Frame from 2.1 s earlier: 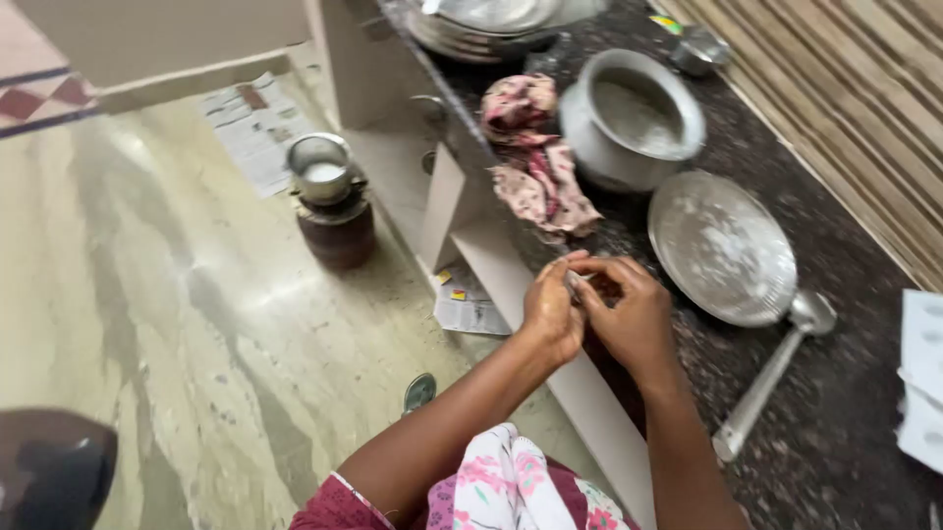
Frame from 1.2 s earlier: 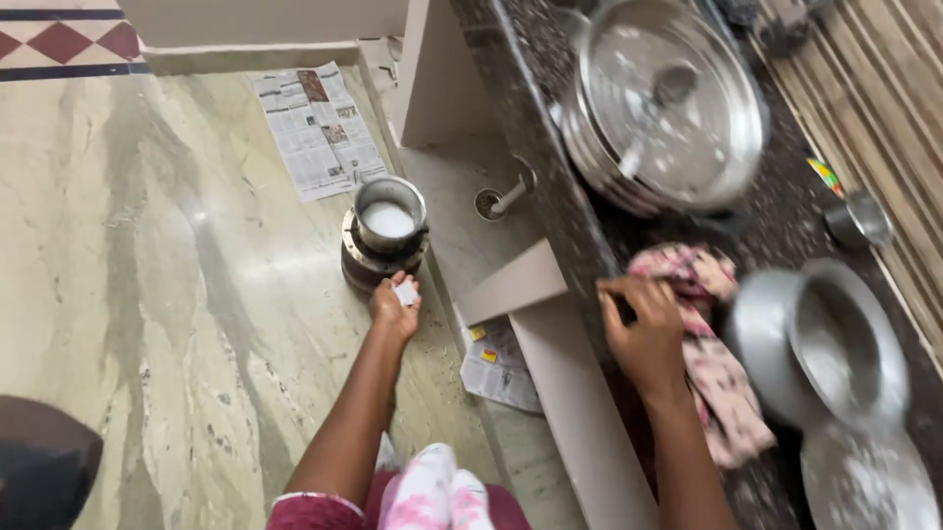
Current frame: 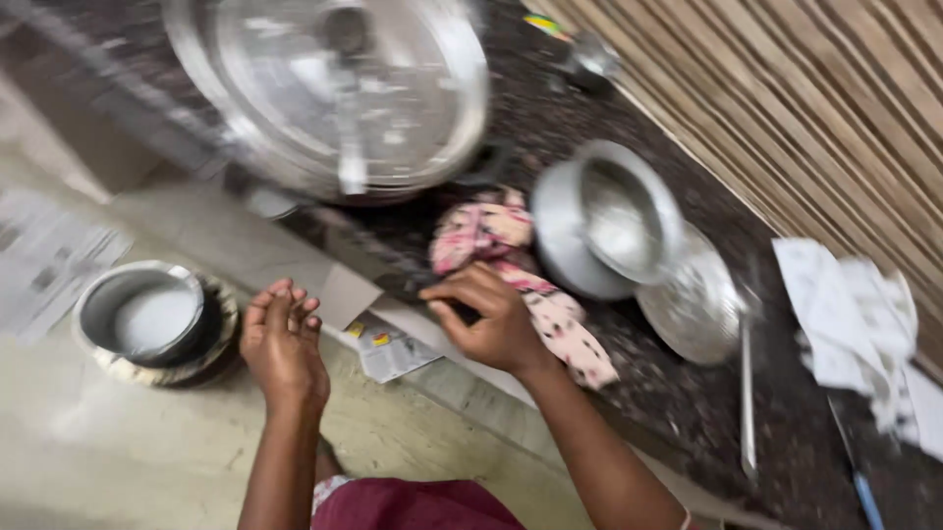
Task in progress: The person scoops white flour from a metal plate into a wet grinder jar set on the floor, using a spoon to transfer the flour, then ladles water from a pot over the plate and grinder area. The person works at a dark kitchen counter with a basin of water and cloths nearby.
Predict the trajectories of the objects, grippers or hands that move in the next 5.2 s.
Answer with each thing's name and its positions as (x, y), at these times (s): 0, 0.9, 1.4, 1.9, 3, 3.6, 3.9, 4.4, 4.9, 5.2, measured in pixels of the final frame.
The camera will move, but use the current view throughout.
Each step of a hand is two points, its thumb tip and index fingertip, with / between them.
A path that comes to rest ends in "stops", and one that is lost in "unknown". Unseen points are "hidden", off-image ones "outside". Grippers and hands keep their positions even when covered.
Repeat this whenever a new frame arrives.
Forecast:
round embossed metal plate: (695, 297) (695, 297) (700, 235) (672, 210) (670, 219) (672, 218) (669, 218) (671, 213) stops
blue-handled knife: (855, 468) (855, 468) (861, 360) (721, 278) (700, 269) (702, 266) (693, 262) (695, 232) (689, 219) (691, 212)
left hand: (282, 292)/(282, 287) (622, 303)/(623, 271) (691, 309)/(683, 299) (627, 215)/(597, 162) (606, 213)/(601, 170) (607, 211)/(601, 171) (607, 211)/(599, 171) (608, 205)/(603, 169) (606, 211)/(595, 170) (604, 209)/(592, 167)
right hand: (437, 306)/(431, 295) (818, 360)/(840, 349) (848, 352)/(853, 306) (724, 276)/(700, 243) (703, 263)/(698, 245) (705, 262)/(694, 241) (706, 258)/(688, 228) (693, 242)/(684, 212) (689, 228)/(679, 203) (690, 225)/(676, 199)

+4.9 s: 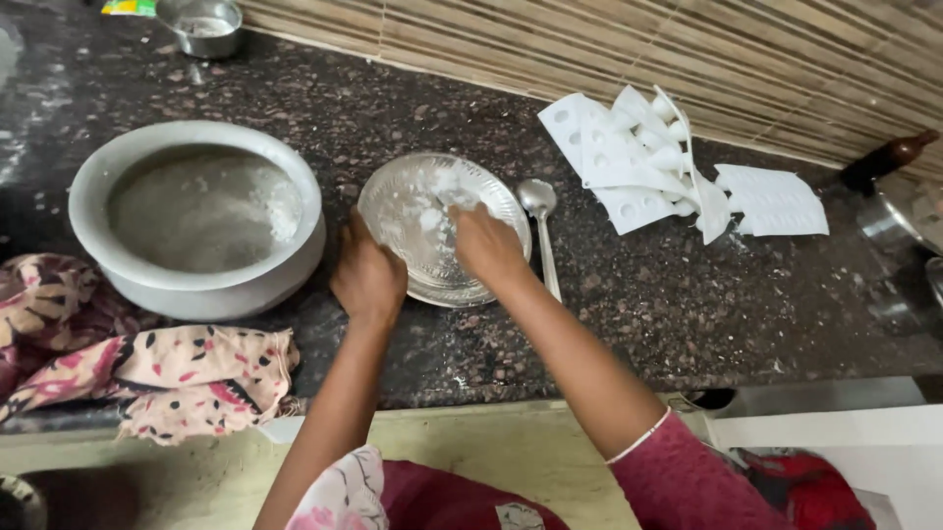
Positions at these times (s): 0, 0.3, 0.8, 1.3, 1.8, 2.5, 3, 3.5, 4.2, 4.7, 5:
blue-handled knife: (466, 230) (463, 223) (441, 273) (433, 281) (448, 269) (519, 280) (535, 324) (510, 328) (508, 323) (503, 322) (494, 296)
left hand: (380, 247)/(348, 208) (377, 246)/(345, 205) (371, 234)/(352, 204) (374, 239)/(353, 206) (371, 241)/(354, 208) (362, 239)/(345, 207) (365, 237)/(348, 206) (366, 234)/(348, 204) (362, 234)/(346, 202) (362, 232)/(344, 199) (369, 234)/(350, 199)
right hand: (472, 236)/(457, 210) (471, 234)/(452, 208) (447, 269)/(422, 249) (435, 281)/(414, 247) (453, 272)/(429, 241) (509, 279)/(491, 255) (524, 320)/(491, 288) (493, 323)/(484, 291) (487, 321)/(484, 293) (479, 320)/(478, 295) (470, 288)/(465, 260)

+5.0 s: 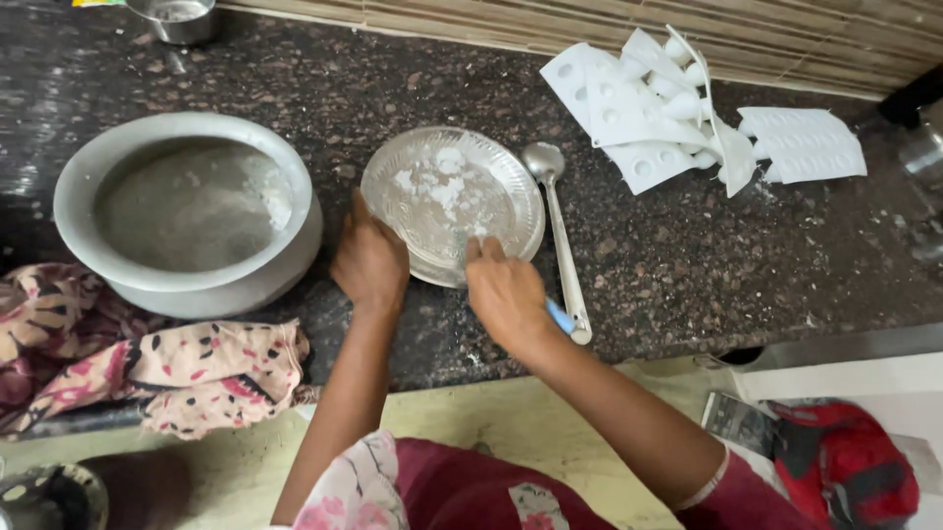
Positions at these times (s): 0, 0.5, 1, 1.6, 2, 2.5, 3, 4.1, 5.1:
blue-handled knife: (510, 272) (525, 267) (538, 254) (549, 235) (564, 227) (559, 190) (566, 192) (534, 185) (523, 162)
right hand: (485, 266)/(477, 237) (498, 252)/(497, 238) (510, 238)/(510, 235) (517, 218)/(516, 210) (534, 212)/(529, 203) (534, 191)/(527, 189) (539, 189)/(518, 171) (523, 186)/(513, 173) (499, 155)/(497, 149)

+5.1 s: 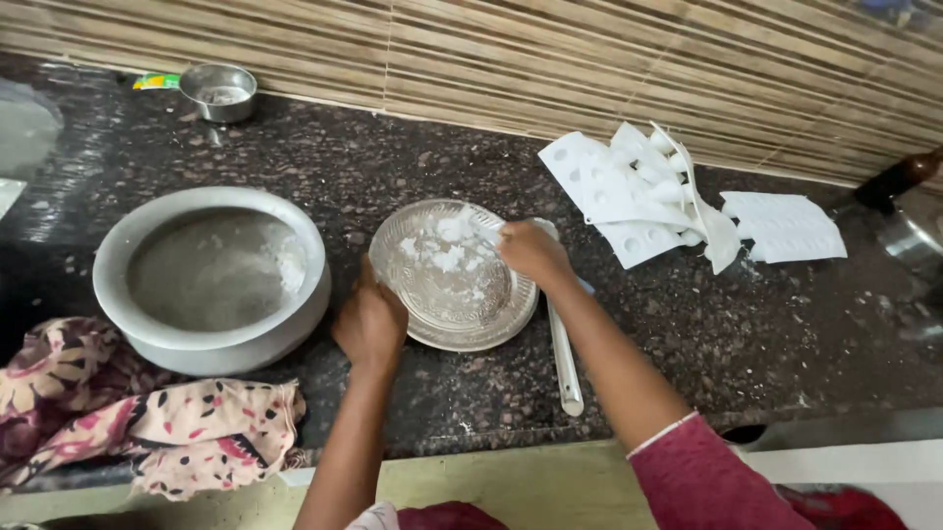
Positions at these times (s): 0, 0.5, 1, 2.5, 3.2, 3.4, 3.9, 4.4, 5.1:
blue-handled knife: (528, 250) (537, 256) (537, 273) (502, 257) (496, 247) (493, 248) (467, 259) (493, 263) (492, 262)
right hand: (506, 243)/(503, 237) (507, 241)/(504, 240) (514, 260)/(514, 259) (478, 242)/(470, 237) (469, 234)/(480, 255) (469, 235)/(481, 241) (444, 255)/(448, 258) (469, 251)/(474, 259) (464, 252)/(472, 263)

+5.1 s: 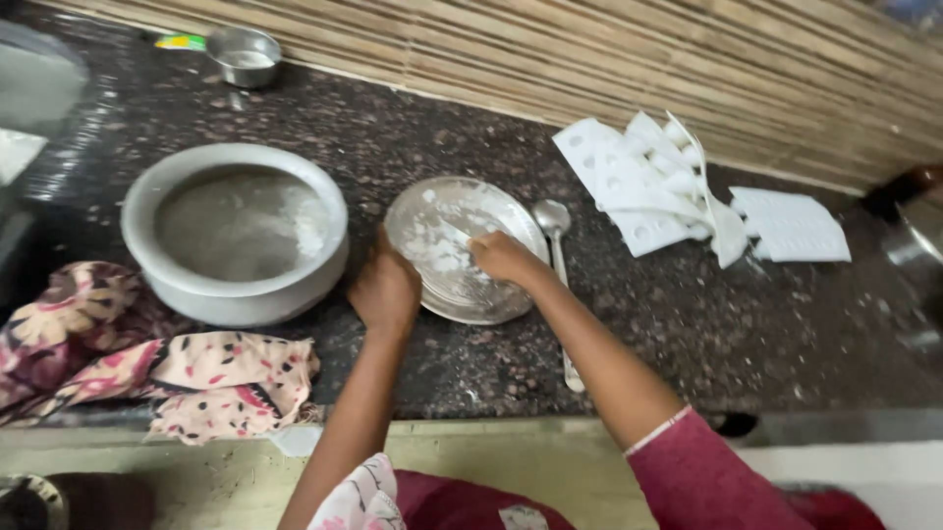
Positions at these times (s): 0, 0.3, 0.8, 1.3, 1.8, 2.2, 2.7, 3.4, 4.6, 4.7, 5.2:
round embossed metal plate: (466, 249) (464, 251) (471, 255) (466, 255) (468, 251) (467, 253) (469, 255) (458, 255) (478, 268) (482, 277) (441, 387)
blue-handled knife: (498, 255) (488, 261) (469, 258) (538, 275) (502, 277) (499, 274) (494, 282) (519, 290) (581, 346) stops
left hand: (392, 254)/(378, 229) (394, 255)/(379, 227) (402, 255)/(385, 227) (401, 256)/(384, 231) (402, 255)/(387, 232) (401, 258)/(382, 234) (403, 263)/(383, 233) (395, 259)/(376, 231) (395, 275)/(380, 247) (389, 287)/(374, 259) (302, 441)/(286, 401)
right hand: (471, 243)/(478, 255) (458, 247)/(465, 258) (444, 250)/(447, 257) (507, 256)/(511, 266) (482, 259)/(484, 271) (478, 261)/(486, 268) (473, 273)/(481, 287) (500, 267)/(499, 258) (462, 227)/(471, 191) (440, 243)/(429, 206) (338, 410)/(303, 377)

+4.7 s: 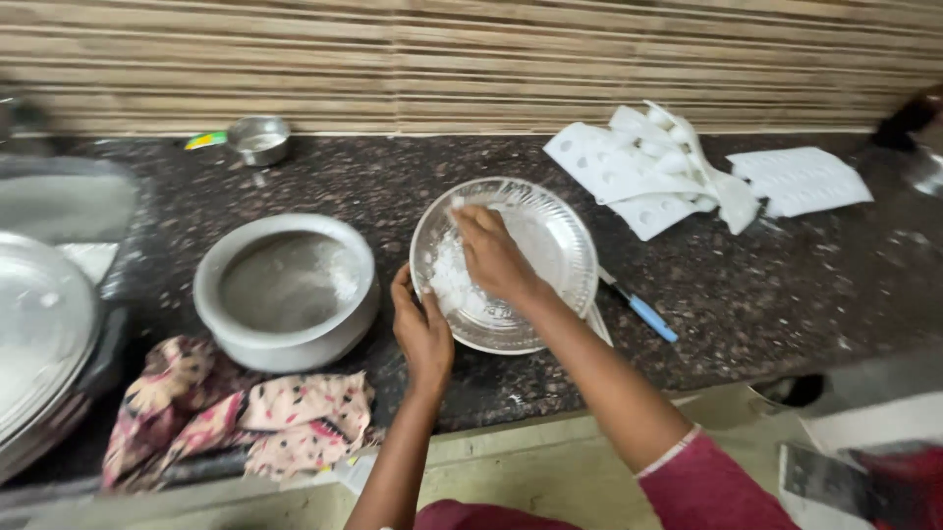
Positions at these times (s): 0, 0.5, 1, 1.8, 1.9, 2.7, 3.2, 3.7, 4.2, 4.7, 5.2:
round embossed metal plate: (504, 265) (471, 363) outside outside outside outside outside outside outside outside outside
left hand: (425, 287)/(409, 265) (365, 415)/(350, 387) outside outside outside outside outside outside outside outside outside
right hand: (466, 241)/(450, 210) (390, 390)/(360, 367) outside outside outside outside/(77, 523) outside/(85, 518) (123, 499)/(128, 488) (91, 509)/(75, 485) outside outside

